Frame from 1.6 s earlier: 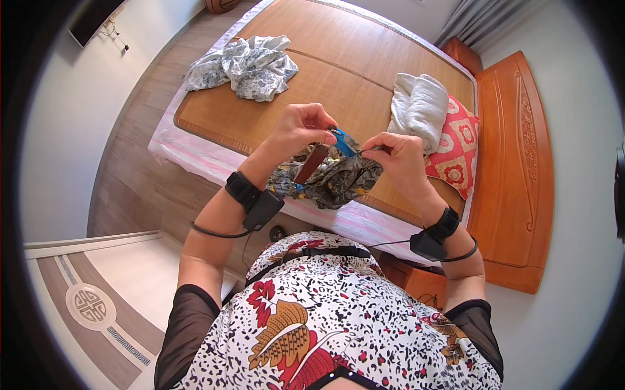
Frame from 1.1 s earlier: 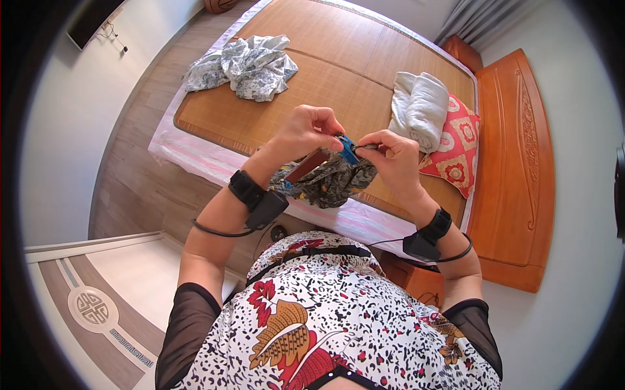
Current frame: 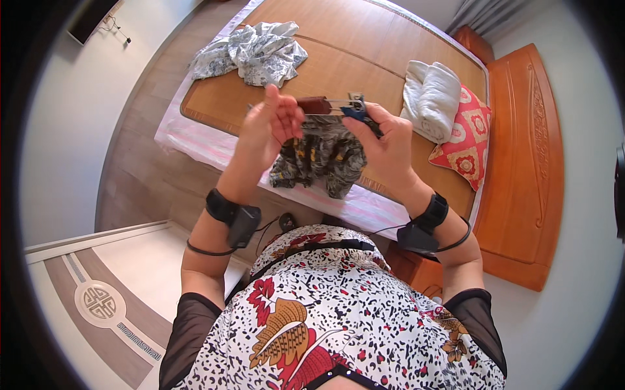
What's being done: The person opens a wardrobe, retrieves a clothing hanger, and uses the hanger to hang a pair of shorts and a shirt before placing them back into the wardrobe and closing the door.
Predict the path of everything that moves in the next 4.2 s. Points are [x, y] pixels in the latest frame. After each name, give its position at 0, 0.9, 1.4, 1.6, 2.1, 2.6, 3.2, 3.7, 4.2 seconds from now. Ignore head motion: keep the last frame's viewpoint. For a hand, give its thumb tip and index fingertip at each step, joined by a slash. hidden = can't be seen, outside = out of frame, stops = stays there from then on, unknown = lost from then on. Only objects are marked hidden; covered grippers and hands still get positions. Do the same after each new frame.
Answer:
wooden hanger with blue clips: [307, 105] [178, 110] [288, 113] [291, 130] [303, 147] [324, 153] [336, 161] stops
gray shorts with yellow flowers: [318, 158] [233, 149] [249, 109] [252, 128] [260, 141] [264, 143] [270, 145] stops
olive green T-shirt: hidden [335, 137] [335, 137] [335, 137] [342, 131] [398, 113] [387, 129] [373, 103] [349, 96]
left hand: [272, 84]/[297, 99] [172, 82]/[183, 79] [299, 118]/[294, 115] [301, 137]/[295, 135] [305, 152]/[303, 150] [325, 161]/[318, 156] [363, 147]/[367, 141] [362, 88]/[369, 83] [356, 54]/[367, 61]
right hand: [348, 118]/[353, 110] [291, 141]/[297, 124] [339, 162]/[341, 156] [334, 168]/[333, 160] [361, 146]/[364, 147] [425, 140]/[428, 141] [415, 135]/[414, 131] [390, 122]/[385, 119] [395, 83]/[393, 71]

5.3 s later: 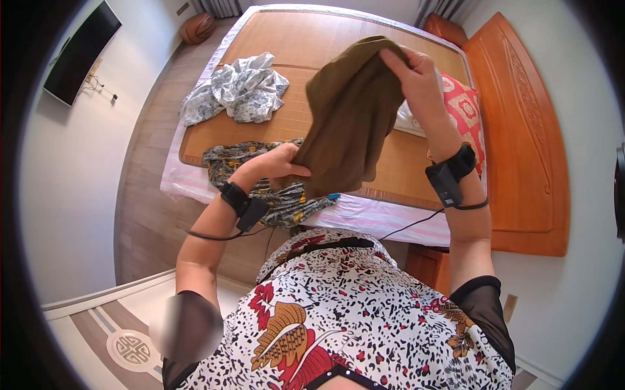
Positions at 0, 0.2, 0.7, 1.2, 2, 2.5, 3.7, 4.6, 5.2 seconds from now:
wooden hanger with blue clips: [333, 196] [333, 196] [333, 196] [333, 196] [333, 196] [333, 196] [333, 196] [333, 150] [328, 150]
gray shorts with yellow flowers: [273, 195] [273, 195] [273, 195] [273, 195] [273, 195] [273, 195] [273, 195] [273, 195] [280, 160]
olive green T-shirt: [347, 117] [356, 122] [338, 130] [299, 123] [353, 151] [351, 161] [371, 147] stops
left hand: [308, 172]/[309, 162] [289, 169]/[290, 161] [272, 121]/[266, 110] [246, 104]/[230, 114] [395, 203]/[396, 196] [292, 183]/[281, 178] [356, 200]/[353, 196] [339, 181]/[327, 173] [326, 170]/[321, 174]
right hand: [384, 51]/[374, 51] [415, 65]/[408, 65] [425, 87]/[424, 85] [386, 78]/[381, 74] [420, 147]/[417, 142] [386, 204]/[404, 202] [351, 177]/[361, 170] [364, 162]/[364, 162] [387, 154]/[382, 155]

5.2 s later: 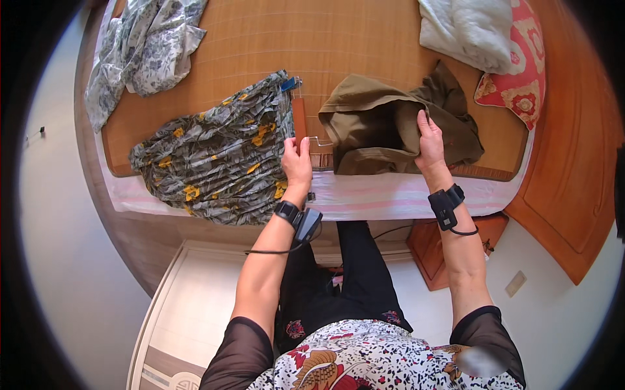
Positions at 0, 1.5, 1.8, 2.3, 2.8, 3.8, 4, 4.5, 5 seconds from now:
wooden hanger with blue clips: [301, 136] [311, 140] [320, 144] [336, 166] [326, 170] [321, 179] [323, 179] [323, 187] [288, 263]
gray shorts with yellow flowers: [220, 154] [217, 164] [219, 165] [232, 165] [225, 167] [220, 169] [221, 169] [222, 171] [208, 176]
olive green T-shirt: [398, 125] [400, 129] [404, 131] [404, 137] [403, 133] [398, 136] [405, 137] [396, 163] [364, 153]
left hand: [305, 135]/[299, 139] [318, 144]/[308, 145] [331, 147]/[317, 149] [330, 173]/[330, 175] [334, 199]/[329, 178] [326, 213]/[322, 190] [328, 213]/[323, 190] [326, 222]/[322, 200] [314, 228]/[315, 209]
right hand: [420, 108]/[409, 106] [364, 173]/[363, 159] [367, 154]/[366, 153] [329, 178]/[338, 192] [337, 141]/[343, 148] [352, 150]/[357, 137] [374, 142]/[379, 130] [378, 96]/[370, 102] [280, 144]/[286, 140]

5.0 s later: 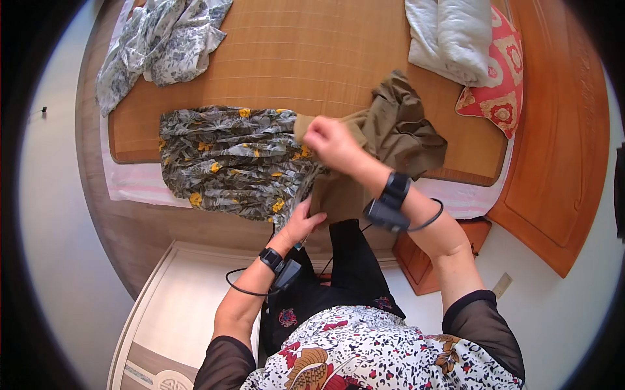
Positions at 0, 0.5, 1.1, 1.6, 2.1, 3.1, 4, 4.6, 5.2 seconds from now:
wooden hanger with blue clips: [301, 242] [320, 220] [319, 189] hidden hidden hidden hidden hidden hidden
gray shorts with yellow flowers: [234, 161] [218, 164] [219, 164] [220, 161] [220, 158] hidden hidden [206, 159] [219, 153]
olive green T-shirt: [381, 141] [346, 131] [349, 130] [349, 140] [343, 160] [339, 160] [315, 145] [313, 145] [318, 164]
left hand: [325, 211]/[325, 196] [312, 177]/[321, 170] [308, 162]/[324, 154] [317, 153]/[325, 143] [320, 183]/[332, 177] unknown
right hand: [307, 136]/[311, 134] [337, 188]/[334, 180] [340, 172]/[340, 168] [327, 223]/[334, 225] [278, 272]/[274, 254] [337, 114]/[341, 112] [328, 177]/[340, 161] [366, 161]/[367, 160] [377, 146]/[373, 143]

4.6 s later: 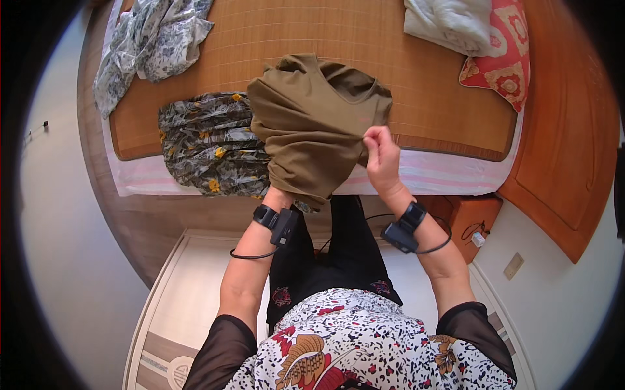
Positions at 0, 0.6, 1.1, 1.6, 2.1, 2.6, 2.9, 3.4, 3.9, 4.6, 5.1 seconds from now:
wooden hanger with blue clips: hidden hidden hidden hidden hidden hidden [353, 179] [482, 267] hidden hidden [515, 332]
gray shorts with yellow flowers: [212, 144] [224, 137] [219, 143] [206, 138] [219, 138] [210, 143] [208, 155] [261, 319] [309, 342] [310, 382] [317, 354]
olive green T-shirt: [314, 122] [322, 140] [315, 141] [303, 141] [317, 138] [324, 159] [328, 145] [368, 228] [381, 386] [404, 332] outside
left hand: [281, 147]/[303, 136] [297, 166]/[315, 155] [304, 174]/[310, 162] [251, 158]/[256, 150] [343, 147]/[349, 118] [324, 121]/[321, 107] [286, 128]/[280, 108] [251, 134]/[253, 102] unknown
right hand: [367, 135]/[368, 133] [380, 120]/[377, 117] [346, 138]/[338, 139] [344, 164]/[338, 160] [342, 178]/[340, 175] [355, 186]/[358, 177] [363, 178]/[367, 178] [468, 287]/[477, 275] [541, 313]/[538, 297] [522, 382]/[519, 361] [530, 340]/[525, 322]

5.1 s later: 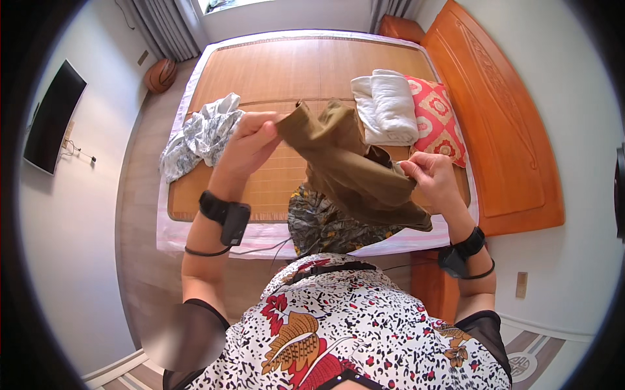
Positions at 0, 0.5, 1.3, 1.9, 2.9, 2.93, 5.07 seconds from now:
wooden hanger with blue clips: [398, 166] [404, 154] [388, 174] [369, 173] [319, 144] [318, 143] [298, 160]
gray shorts with yellow flowers: [327, 226] [335, 229] [340, 237] [351, 232] [348, 220] [347, 219] [341, 208]
olive green T-shirt: [352, 168] [365, 179] [322, 171] [353, 197] [337, 174] [335, 173] [341, 170]
left hand: [275, 116]/[292, 121] [300, 149]/[308, 160] [267, 113]/[277, 84] [362, 188]/[355, 174] [326, 164]/[311, 158] [326, 162]/[313, 156] [297, 162]/[292, 175]
right hand: [404, 160]/[407, 167] [408, 149]/[407, 163] [406, 153]/[398, 163] [383, 146]/[378, 160] [413, 124]/[405, 125] [420, 119]/[411, 117] [422, 179]/[419, 173]

